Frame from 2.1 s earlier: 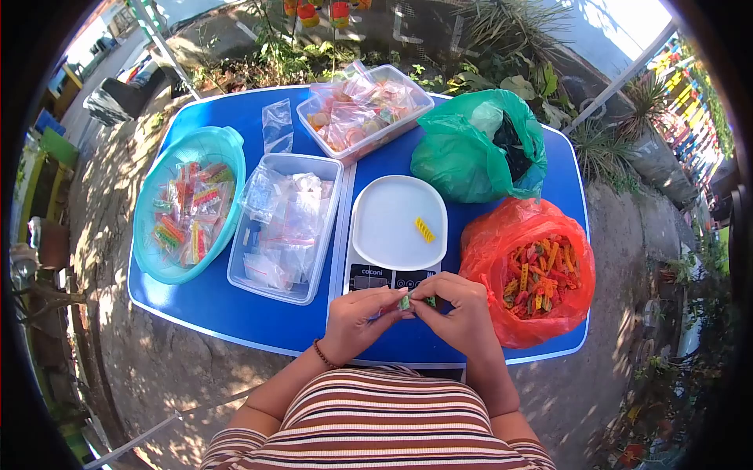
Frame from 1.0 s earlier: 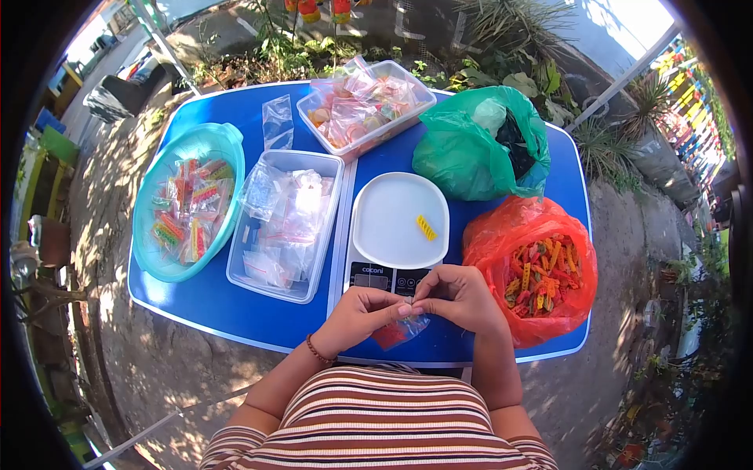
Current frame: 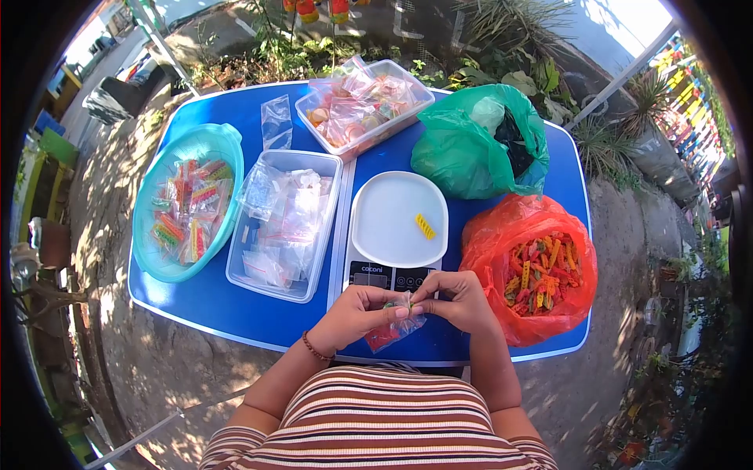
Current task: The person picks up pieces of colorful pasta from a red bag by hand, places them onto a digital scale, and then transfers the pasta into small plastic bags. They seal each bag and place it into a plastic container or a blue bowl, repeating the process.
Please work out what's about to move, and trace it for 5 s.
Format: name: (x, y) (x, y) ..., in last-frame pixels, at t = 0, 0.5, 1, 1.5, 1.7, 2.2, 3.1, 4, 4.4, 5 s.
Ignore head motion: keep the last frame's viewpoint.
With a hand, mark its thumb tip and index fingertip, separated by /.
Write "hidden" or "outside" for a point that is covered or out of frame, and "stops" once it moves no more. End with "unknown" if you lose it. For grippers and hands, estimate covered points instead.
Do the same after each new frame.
small clear zip bag: (394, 325) (390, 327) (406, 289) (406, 302) (405, 307) (401, 296) (403, 316) (398, 327) (397, 320) (390, 306)
green pasta piece: (406, 304) (401, 313) (418, 282) (424, 292) (415, 300) (413, 294) (409, 296) (403, 307) (386, 323) (384, 312)
left hand: (403, 314)/(411, 300) (398, 295)/(405, 274) (387, 293)/(386, 282) (394, 313)/(391, 301) (404, 315)/(405, 293) (401, 311)/(398, 287) (407, 309)/(415, 299) (406, 302)/(418, 313) (394, 286)/(417, 295) (387, 280)/(404, 282)
right hand: (414, 310)/(415, 302) (410, 314)/(411, 300) (435, 292)/(442, 281) (441, 293)/(445, 283) (432, 301)/(436, 287) (432, 289)/(434, 283) (429, 298)/(431, 290) (413, 306)/(416, 296) (408, 304)/(411, 279) (433, 239)/(437, 228)

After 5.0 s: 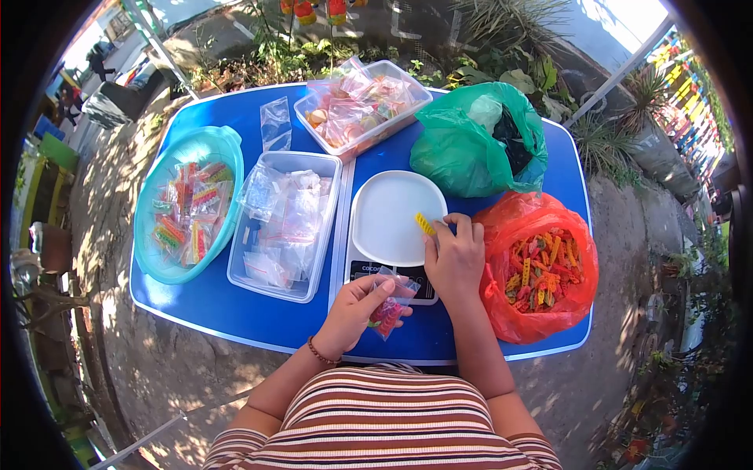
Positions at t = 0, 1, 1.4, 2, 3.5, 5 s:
small clear zip bag: (391, 304) (394, 314) (397, 316) (391, 304) (402, 301) (203, 219)
short yellow spiral pasta: (425, 224) (402, 300) (402, 310) (390, 314) (396, 322) hidden
left hand: (387, 279)/(405, 281) (398, 286)/(413, 289) (400, 291)/(413, 297) (390, 295)/(392, 289) (399, 315)/(401, 296) (389, 290)/(395, 257)
right hand: (432, 237)/(437, 226) (413, 298)/(418, 291) (413, 301)/(415, 291) (415, 304)/(418, 288) (420, 300)/(420, 299) (421, 291)/(421, 270)

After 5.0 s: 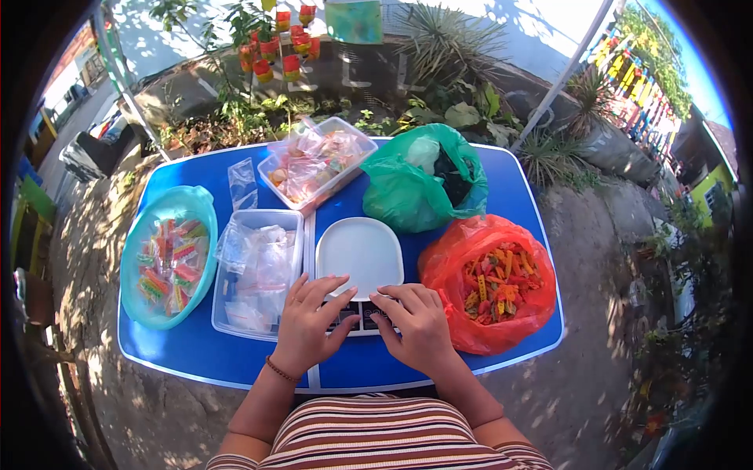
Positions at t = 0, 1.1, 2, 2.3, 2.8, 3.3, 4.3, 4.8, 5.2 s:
yellow spiral pasta: hidden (498, 271) (487, 279) (487, 275) (363, 260) (362, 270) stops
yellow spiral pasta: hidden (503, 263) (492, 267) (496, 268) (367, 260) (378, 251) stops
left hand: (354, 320)/(354, 290) (443, 324)/(444, 325) (441, 327)/(444, 318) (431, 330)/(437, 318) (356, 307)/(350, 301) (370, 318)/(368, 311) (408, 338)/(412, 330) (443, 341)/(466, 318) (436, 336)/(456, 318)
right hand: (381, 316)/(377, 297) (498, 283)/(503, 279) (489, 271)/(488, 266) (494, 270)/(492, 267) (362, 266)/(370, 260) (412, 269)/(418, 254) (496, 306)/(497, 293) (488, 292)/(486, 281) (509, 284)/(512, 276)

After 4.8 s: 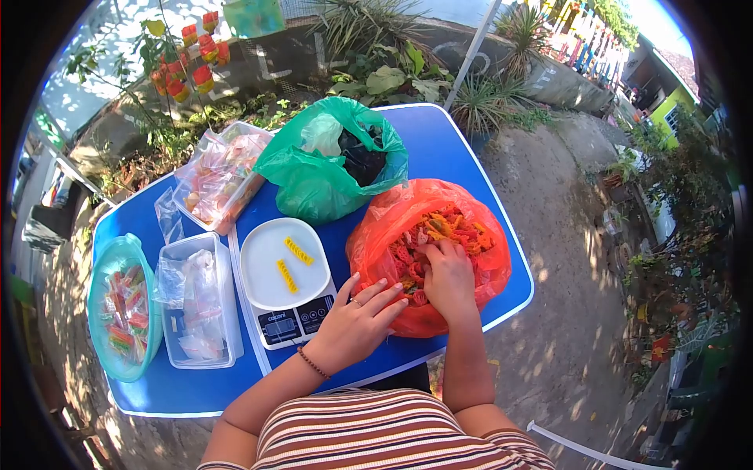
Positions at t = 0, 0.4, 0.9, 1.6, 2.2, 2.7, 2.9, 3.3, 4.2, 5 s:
orange spiral pasta: hidden (441, 241) (442, 241) (294, 276) (301, 275) stops
red spiral pasta: hidden hidden hidden hidden hidden hidden hidden (444, 257) (297, 272) (259, 285)
left hand: (387, 331)/(405, 302) (380, 326)/(395, 304) (378, 325)/(393, 306) (289, 316)/(283, 303) (381, 292)/(377, 264) (405, 289)/(382, 239) (402, 292)/(382, 245) (393, 297)/(374, 251) (275, 312)/(260, 285) (262, 326)/(256, 305)
right hand: (429, 266)/(424, 254) (450, 253)/(452, 243) (458, 249)/(459, 244) (299, 267)/(294, 251) (384, 251)/(381, 237) (444, 257)/(440, 240) (448, 264)/(439, 249) (435, 269)/(443, 264) (302, 284)/(307, 268) (311, 308)/(310, 295)

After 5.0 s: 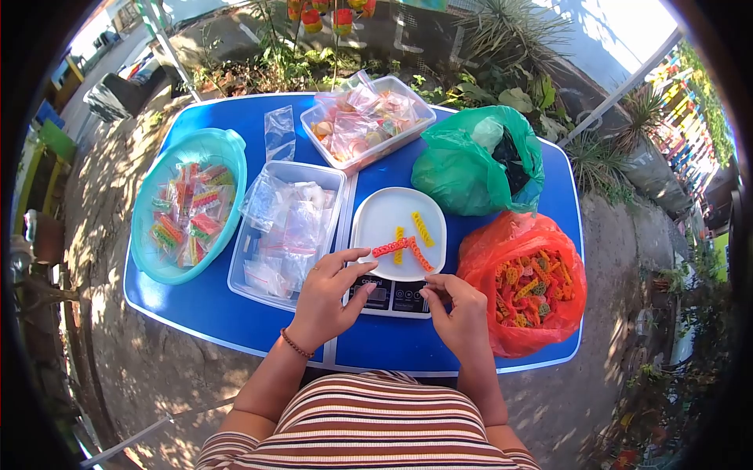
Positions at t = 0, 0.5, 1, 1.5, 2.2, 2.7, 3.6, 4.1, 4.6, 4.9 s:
orange spiral pasta: (420, 255) (420, 255) (420, 255) (420, 255) (420, 255) (420, 255) (413, 266) (410, 289) (406, 300) (391, 314)
small clear zip bag: hidden hidden hidden hidden (368, 307) (426, 313) (374, 301) (389, 312) (394, 320) (391, 312)
left hand: (368, 289)/(374, 266) (370, 288)/(376, 268) (313, 260)/(320, 243) (311, 256)/(310, 246) (381, 297)/(369, 268) (424, 302)/(423, 287) (387, 298)/(384, 292) (403, 309)/(403, 301) (398, 304)/(406, 301) (391, 299)/(402, 296)
right hand: (426, 291)/(429, 278) (414, 300)/(418, 287) (372, 324)/(373, 316) (371, 319)/(372, 312) (390, 292)/(390, 280) (440, 295)/(435, 294) (428, 277)/(428, 265) (421, 285)/(422, 272) (413, 298)/(413, 286) (403, 318)/(404, 304)

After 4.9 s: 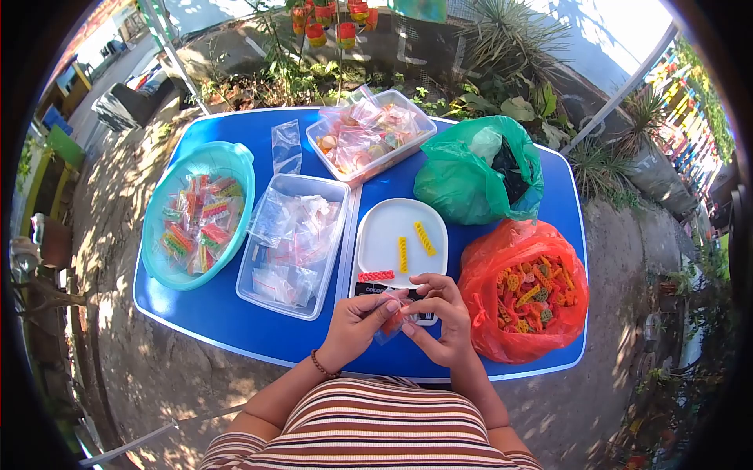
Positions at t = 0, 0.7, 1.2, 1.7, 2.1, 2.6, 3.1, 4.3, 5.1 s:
yellow spiral pasta: (402, 254) (402, 254) (402, 254) (402, 254) (402, 254) (402, 254) (402, 254) (406, 303) (411, 298)
orange spiral pasta: (393, 320) (378, 320) (369, 320) (377, 324) (386, 330) (392, 335) (384, 336) hidden (401, 334)
red spiral pasta: (375, 276) (375, 276) (374, 275) (407, 291) (409, 299) (403, 302) (385, 322) hidden (389, 330)
small clear zip bag: (393, 317) (405, 307) (370, 310) (381, 314) (389, 319) (394, 327) (385, 323) (396, 310) (398, 323)
left hand: (393, 305)/(403, 302) (399, 310)/(409, 304) (366, 299)/(373, 292) (377, 308)/(382, 303) (389, 315)/(393, 306) (395, 315)/(398, 308) (387, 308)/(394, 304) (392, 314)/(395, 299) (390, 306)/(405, 302)
right hand: (404, 323)/(405, 310) (408, 316)/(414, 309) (397, 281)/(393, 270) (429, 289)/(425, 281) (430, 294)/(428, 285) (421, 296)/(426, 289) (395, 315)/(400, 308) (428, 302)/(419, 294) (420, 299)/(429, 288)

